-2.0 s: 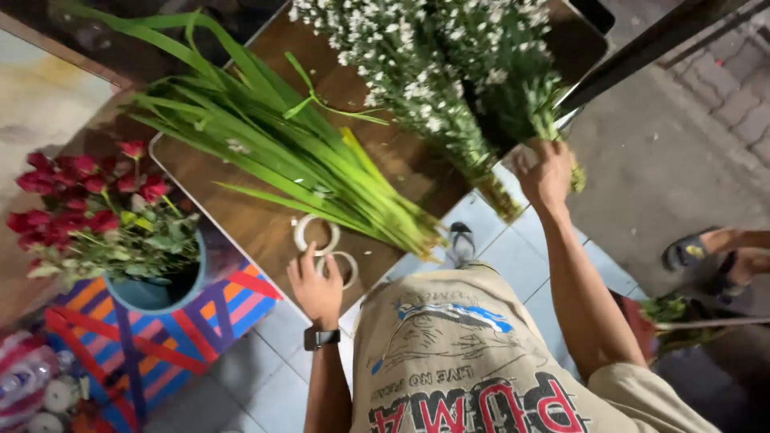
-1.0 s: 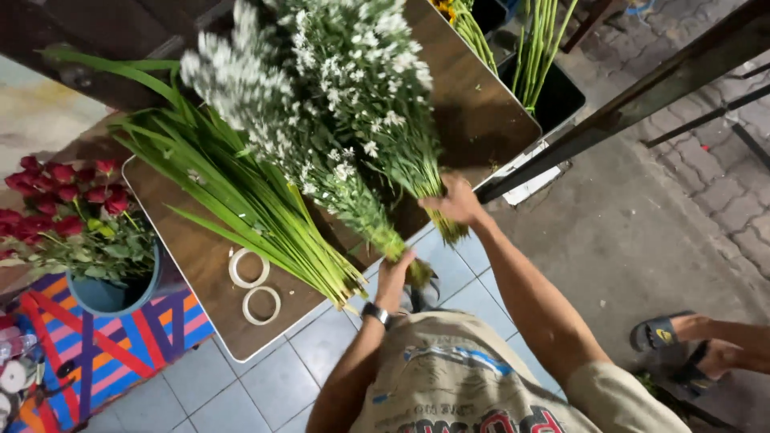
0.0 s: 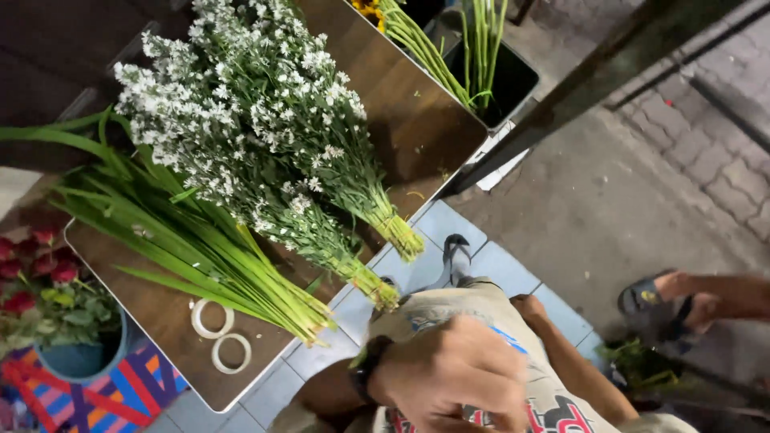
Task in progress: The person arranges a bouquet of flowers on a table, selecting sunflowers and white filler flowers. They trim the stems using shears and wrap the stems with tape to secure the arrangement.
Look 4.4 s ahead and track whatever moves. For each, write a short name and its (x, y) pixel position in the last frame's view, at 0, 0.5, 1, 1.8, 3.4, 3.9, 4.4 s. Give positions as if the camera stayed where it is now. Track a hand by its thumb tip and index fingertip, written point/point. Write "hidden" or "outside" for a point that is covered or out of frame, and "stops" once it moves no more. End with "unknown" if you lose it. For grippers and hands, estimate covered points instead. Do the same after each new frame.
left hand: outside/(512, 430) (667, 236)/(674, 251) (388, 235)/(398, 243) (363, 245)/(372, 255) outside outside (249, 401)/(252, 389)
right hand: (512, 303)/(506, 305) (531, 221)/(528, 223) (431, 83)/(425, 83) (402, 38)/(397, 19) unknown

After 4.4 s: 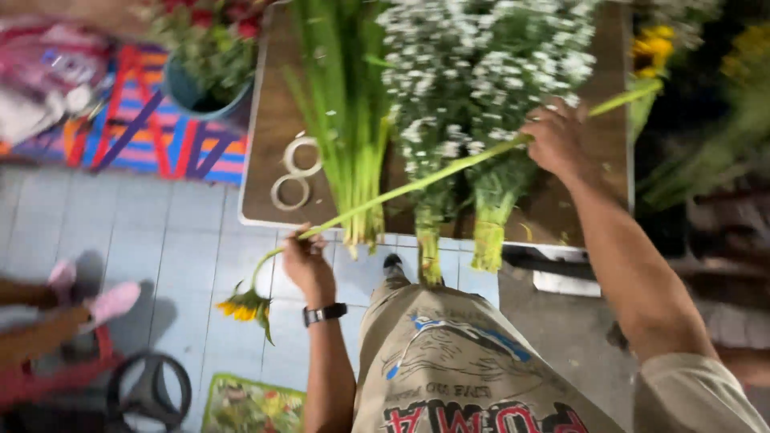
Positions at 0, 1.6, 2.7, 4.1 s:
sunflower with green stem: (247, 308) (289, 190) hidden (205, 157)
black pruning shears: hidden hidden (172, 127) (241, 220)
small pale knife: hidden hidden (178, 115) (227, 206)
left hand: (291, 237)/(300, 233) (178, 215)/(191, 217) (190, 132)/(184, 140) (217, 214)/(243, 237)
right hand: (526, 142)/(522, 131) (335, 116)/(332, 113) (236, 242)/(242, 251) (229, 207)/(236, 214)

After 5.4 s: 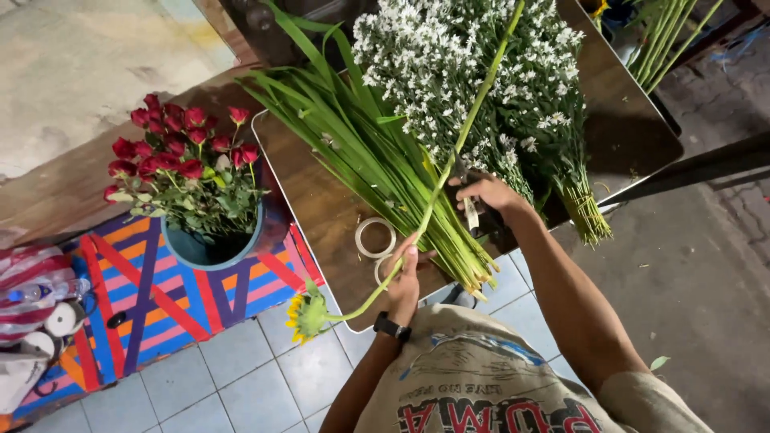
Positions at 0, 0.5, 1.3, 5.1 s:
sunflower with green stem: (309, 315) (278, 327) (471, 106) (447, 215)
black pruning shears: (469, 183) (483, 226) (619, 138) hidden
small pale knife: (470, 213) (523, 193) (629, 153) hidden
left hand: (412, 248)/(414, 231) (399, 259)/(403, 245) (570, 200)/(571, 180) (442, 272)/(438, 268)
right hand: (455, 194)/(456, 185) (461, 228)/(467, 225) (620, 139)/(619, 121) (577, 233)/(570, 244)

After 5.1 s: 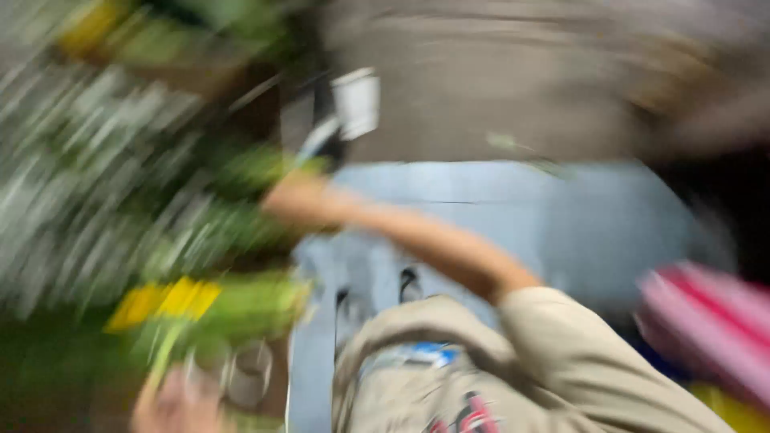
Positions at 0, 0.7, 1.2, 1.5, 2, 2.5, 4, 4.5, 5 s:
sunflower with green stem: (171, 306) (130, 378) (107, 279) (246, 171) (302, 211) (321, 199) (45, 417) (148, 288) (171, 244)
cut length of green stem: hidden (93, 149) (402, 152) (428, 280) (452, 279) hidden outside (182, 316) (186, 286)
black pruning shears: hidden (264, 115) (264, 115) (264, 115) (264, 115) (264, 115) (264, 115) (264, 115) (269, 136)
left hand: (189, 367)/(178, 371) (153, 405)/(141, 412) (124, 342)/(132, 319) (258, 219)/(271, 201) (319, 233)/(342, 218) (327, 241)/(338, 215) (89, 362)/(92, 281) (182, 284)/(190, 318) (197, 253)/(209, 281)
right hand: (279, 204)/(285, 216) (166, 212)/(161, 218) (231, 225)/(208, 224) (357, 267)/(326, 247) (361, 260)/(366, 249) (379, 246)/(362, 239) outside (276, 128)/(285, 113) (286, 127)/(277, 98)

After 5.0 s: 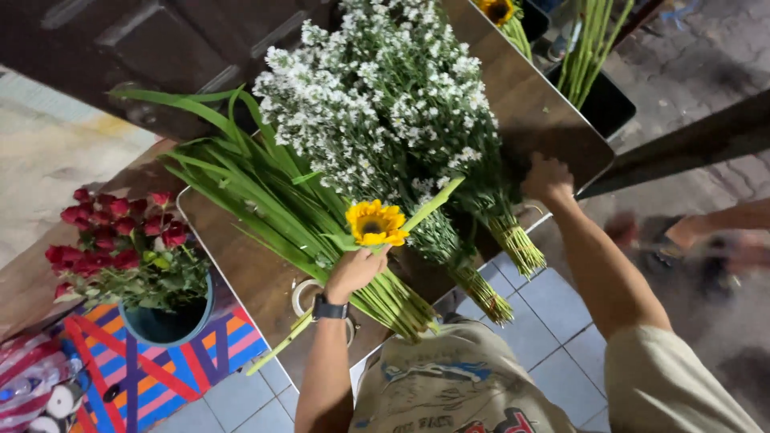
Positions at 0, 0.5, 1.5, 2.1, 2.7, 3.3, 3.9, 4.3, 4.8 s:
sunflower with green stem: (375, 226) (407, 235) (413, 241) (337, 251) (355, 279) outside outside outside outside
cut length of green stem: (359, 265) (371, 235) (366, 253) (383, 275) (625, 387) outside outside outside outside
black pruning shears: (521, 202) (511, 237) (549, 217) hidden hidden hidden hidden hidden hidden
left hand: (386, 248)/(376, 276) (388, 240)/(395, 234) (389, 252)/(396, 234) (377, 260)/(403, 271) (415, 322)/(449, 312) outside outside outside outside
right hand: (519, 188)/(533, 157) (480, 224)/(485, 218) (517, 202)/(525, 189) (514, 150)/(539, 135) (692, 402)/(728, 390) outside outside outside outside

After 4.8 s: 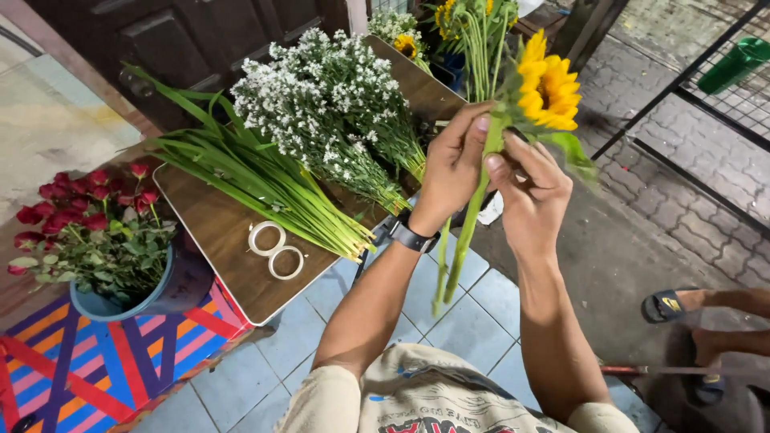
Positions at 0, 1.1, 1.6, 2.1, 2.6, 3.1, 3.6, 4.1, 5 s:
sunflower with green stem: (541, 90) (477, 88) (453, 95) (365, 74) (367, 65) (393, 193) (323, 175) (327, 101) (290, 91)
cut length of green stem: (474, 207) (445, 163) (425, 167) (401, 202) (405, 183) (371, 175) (339, 168) (308, 161) (238, 175)
left hand: (482, 117)/(499, 101) (434, 128)/(455, 115) (413, 153)/(433, 130) (355, 140)/(399, 153) (359, 137)/(400, 144) (389, 178)/(396, 161) (365, 184)/(363, 188) (327, 152)/(321, 146) (269, 140)/(289, 140)
right hand: (490, 157)/(499, 136) (449, 152)/(450, 130) (429, 151)/(430, 138) (412, 218)/(416, 182) (412, 213)/(416, 196) (388, 232)/(408, 200) (373, 194)/(372, 169) (306, 136)/(310, 105) (282, 121)/(263, 87)

